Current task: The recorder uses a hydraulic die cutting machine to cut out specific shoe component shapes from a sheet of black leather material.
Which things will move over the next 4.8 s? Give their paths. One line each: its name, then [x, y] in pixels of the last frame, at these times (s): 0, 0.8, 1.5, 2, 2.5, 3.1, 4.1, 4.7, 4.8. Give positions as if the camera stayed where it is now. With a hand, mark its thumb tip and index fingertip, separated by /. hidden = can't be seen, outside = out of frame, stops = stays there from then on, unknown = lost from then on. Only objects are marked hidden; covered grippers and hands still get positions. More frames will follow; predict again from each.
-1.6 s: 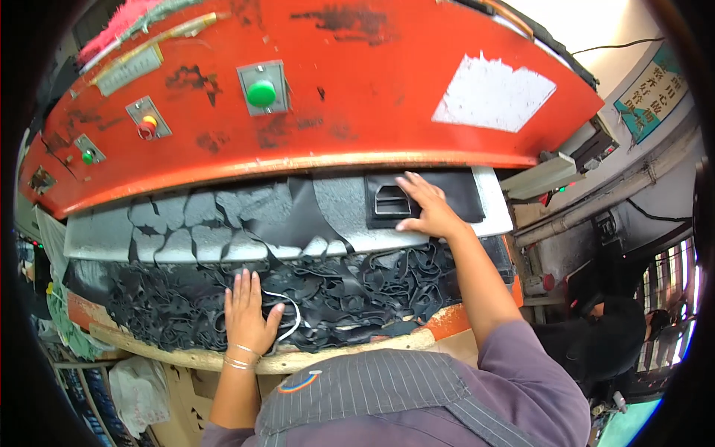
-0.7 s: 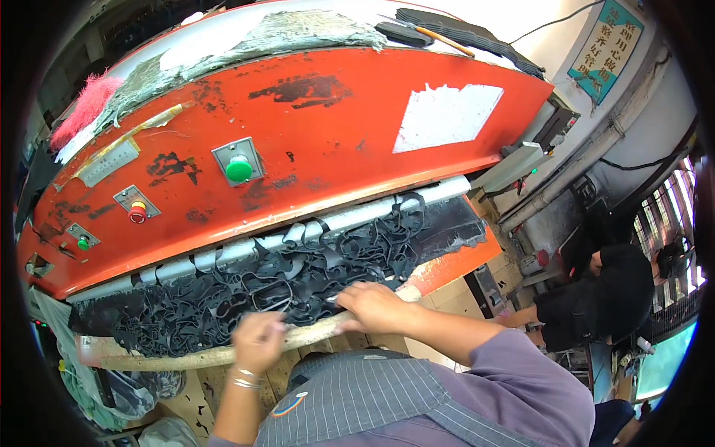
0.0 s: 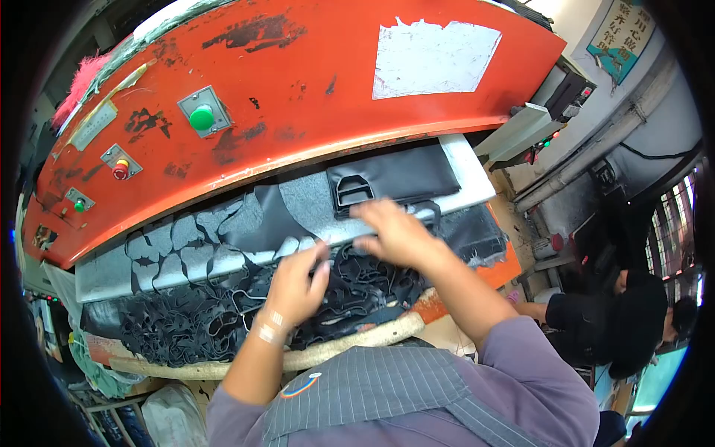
small metal cutting die: [353, 191] [394, 233] [402, 173] [397, 183] [387, 190] [391, 191] hidden hidden hidden
stack of cut black leather pieces: hidden hidden [374, 243] [391, 244] [391, 245] [393, 245] [99, 261] [341, 328] [333, 320]
sliding press table with white cutting board: [293, 218] [293, 218] [293, 218] [293, 218] [293, 218] [298, 211] [266, 260] [299, 230] [299, 224]
left hand: [325, 264]/[327, 239] [380, 246]/[379, 215] [363, 245]/[361, 238] [382, 243]/[380, 235] [383, 245]/[380, 236] [383, 244]/[380, 235] [87, 262]/[90, 252] [308, 313]/[335, 301] [307, 307]/[328, 286]
right hand: [362, 247]/[356, 214] [394, 255]/[389, 232] [394, 177]/[409, 182] [404, 205]/[394, 172] [386, 211]/[395, 186] [387, 214]/[395, 187] [224, 244]/[236, 218] [341, 321]/[342, 316] [341, 326]/[343, 318]

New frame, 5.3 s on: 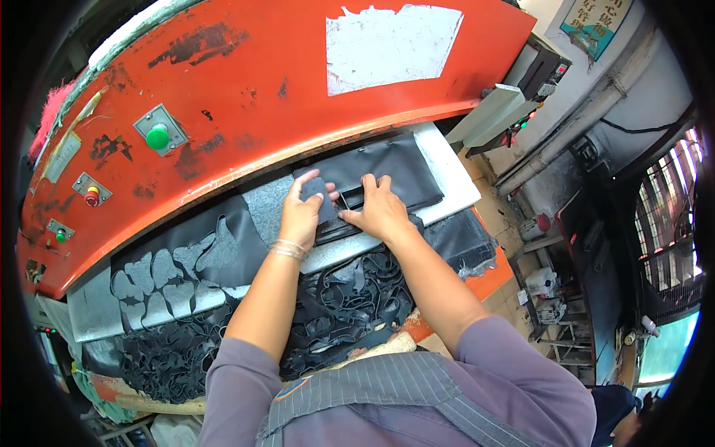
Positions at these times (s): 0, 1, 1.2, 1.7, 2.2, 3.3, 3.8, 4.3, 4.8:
small metal cutting die: [351, 200] [418, 265] [420, 288] [395, 281] [406, 190] [399, 184] [389, 167] [385, 172] [392, 177]
stack of cut black leather pieces: [316, 198] [382, 273] [392, 295] [375, 301] [374, 308] [377, 297] [372, 296] [376, 289] [381, 295]
left hand: [319, 200]/[316, 178] [381, 257]/[379, 240] [379, 270]/[397, 262] [363, 282]/[372, 266] [338, 298]/[376, 276] [354, 297]/[385, 274] [362, 296]/[386, 275] [362, 285]/[384, 268] [368, 294]/[389, 274]
right hand: [346, 217]/[368, 186] [425, 283]/[418, 250] [407, 312]/[407, 280] [399, 314]/[404, 297] [411, 213]/[400, 178] [450, 205]/[455, 168] [387, 179]/[396, 154] [432, 177]/[446, 176] [409, 204]/[402, 162]

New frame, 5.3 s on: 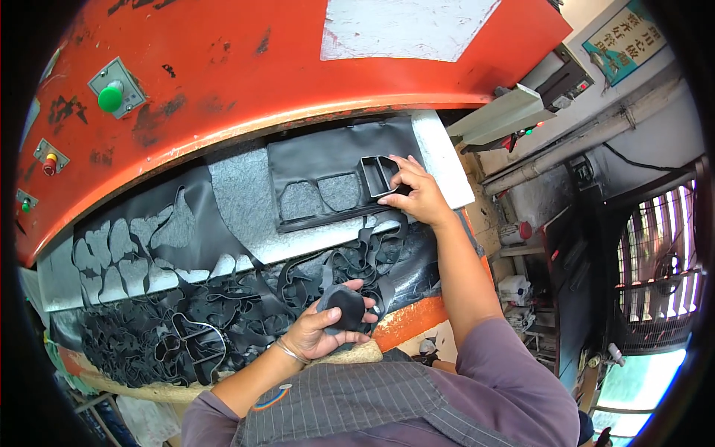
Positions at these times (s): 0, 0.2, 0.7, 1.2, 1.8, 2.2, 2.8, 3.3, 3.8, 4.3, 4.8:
small metal cutting die: [380, 177] [381, 177] [375, 178] [381, 175] [381, 175] [381, 175] [370, 153] [464, 124] [402, 226] [406, 154] [416, 150]
stack of cut black leather pieces: [342, 308] [343, 307] [296, 315] hidden [225, 377] [267, 367] [311, 151] [318, 148] [357, 236] [398, 218] [391, 215]
sliding press table with white cutting board: [244, 207] [244, 207] [244, 207] [244, 207] [224, 247] [221, 222] [243, 170] stops
left hand: [335, 310]/[358, 282] [336, 309]/[359, 283] [297, 328]/[304, 286] unknown
right hand: [382, 204]/[395, 189] [383, 205]/[396, 190] [386, 210]/[397, 173] [80, 278]/[74, 215] [292, 391]/[292, 364] [308, 374]/[305, 357] [354, 169]/[374, 149] [446, 135]/[450, 130] [383, 250]/[384, 240] [397, 165]/[414, 144] [429, 177]/[431, 135]

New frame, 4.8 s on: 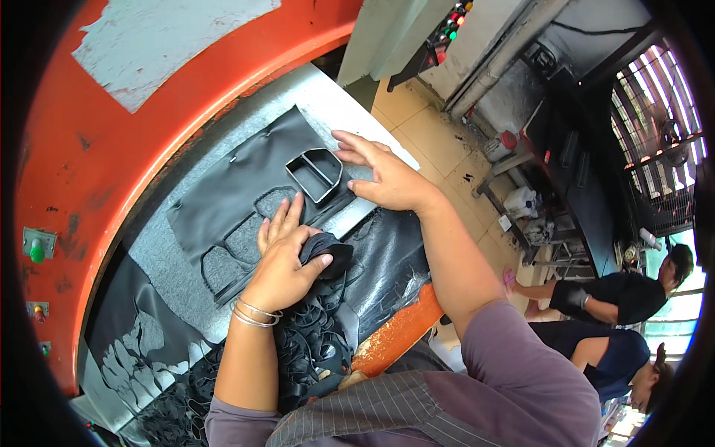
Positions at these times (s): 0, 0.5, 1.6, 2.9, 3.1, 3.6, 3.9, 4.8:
small metal cutting die: [315, 174] [315, 174] [292, 173] [212, 251] [205, 255] [202, 268] stops
stack of cut black leather pieces: [327, 255] [318, 252] [296, 251] [268, 368] [258, 387] [97, 409] hidden [291, 433]
left hand: [326, 261]/[317, 235] [320, 258]/[314, 234] [306, 260]/[290, 218] [262, 376]/[267, 347] [250, 392]/[251, 372] [95, 408]/[93, 407] unknown
right hand: [356, 186]/[337, 132] [362, 166]/[353, 133] [286, 205]/[304, 158] [240, 262]/[201, 223] [236, 267]/[198, 224] [119, 392]/[95, 365] [109, 398]/[97, 383] [301, 406]/[289, 384]

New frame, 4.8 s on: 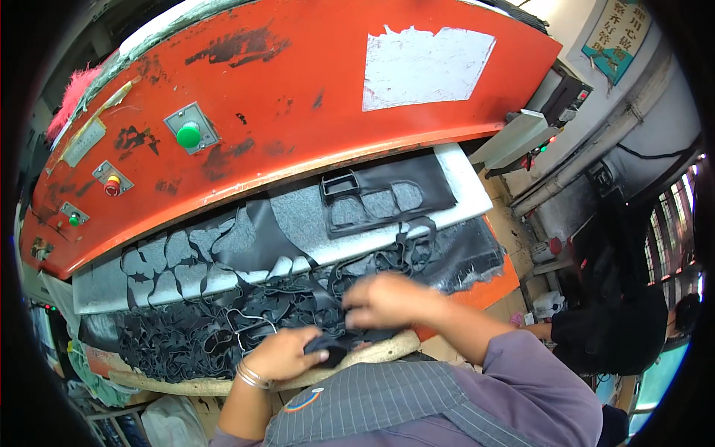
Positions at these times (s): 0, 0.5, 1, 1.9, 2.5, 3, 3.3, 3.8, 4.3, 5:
small metal cutting die: [340, 184] [356, 164] [386, 228] [415, 213] [411, 217] [410, 216] [407, 217] [412, 291] [410, 294] [407, 299]
stack of cut black leather pieces: [326, 350] [351, 165] [404, 149] [341, 237] [315, 258] [294, 264] [260, 271] [527, 175] [641, 265] outside
left hand: [327, 352]/[322, 337] [343, 227]/[338, 207] [362, 272]/[370, 251] [343, 299]/[334, 284] [314, 294]/[318, 289] [317, 302]/[320, 293] [315, 303]/[318, 295] [398, 227]/[394, 194] [502, 244]/[505, 227] [457, 366]/[478, 334]
right hand: [357, 320]/[354, 300] [357, 180]/[351, 148] [389, 258]/[380, 233] [405, 219]/[422, 219] [422, 247]/[408, 202] [424, 242]/[413, 212] [422, 243]/[413, 215] [409, 307]/[403, 276] [465, 294]/[468, 261] [490, 377]/[494, 364]

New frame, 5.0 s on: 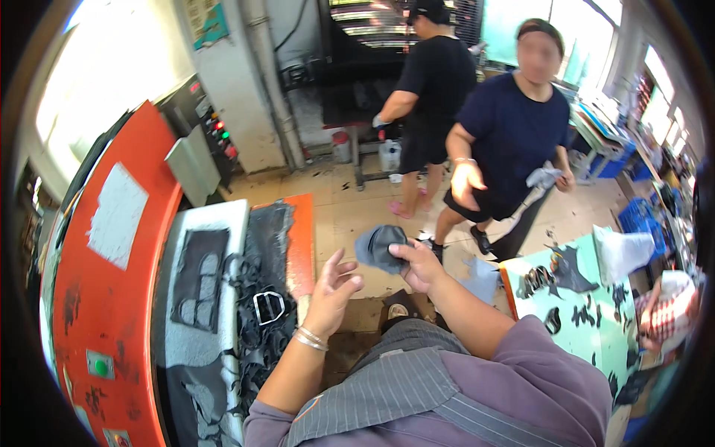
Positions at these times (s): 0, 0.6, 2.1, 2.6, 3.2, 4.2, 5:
small metal cutting die: [268, 307] [268, 307] [268, 307] [268, 307] hidden hidden [444, 242]
folded black leather sheet: [201, 279] [201, 279] [176, 263] [361, 254] [436, 258] [467, 296] [494, 343]
stack of cut black leather pieces: [383, 248] [478, 210] hidden [543, 150] stops
left hand: [357, 282]/[343, 253] [325, 307]/[326, 298] [154, 235]/[159, 240] [348, 237]/[346, 241] [396, 273]/[408, 249] [263, 297]/[249, 291] [386, 243]/[380, 246]
right hand: [392, 247]/[385, 240] [486, 207]/[485, 210] [445, 279]/[443, 278] [392, 289]/[389, 221] [442, 256]/[447, 235] [473, 320]/[475, 312] [490, 353]/[492, 347]

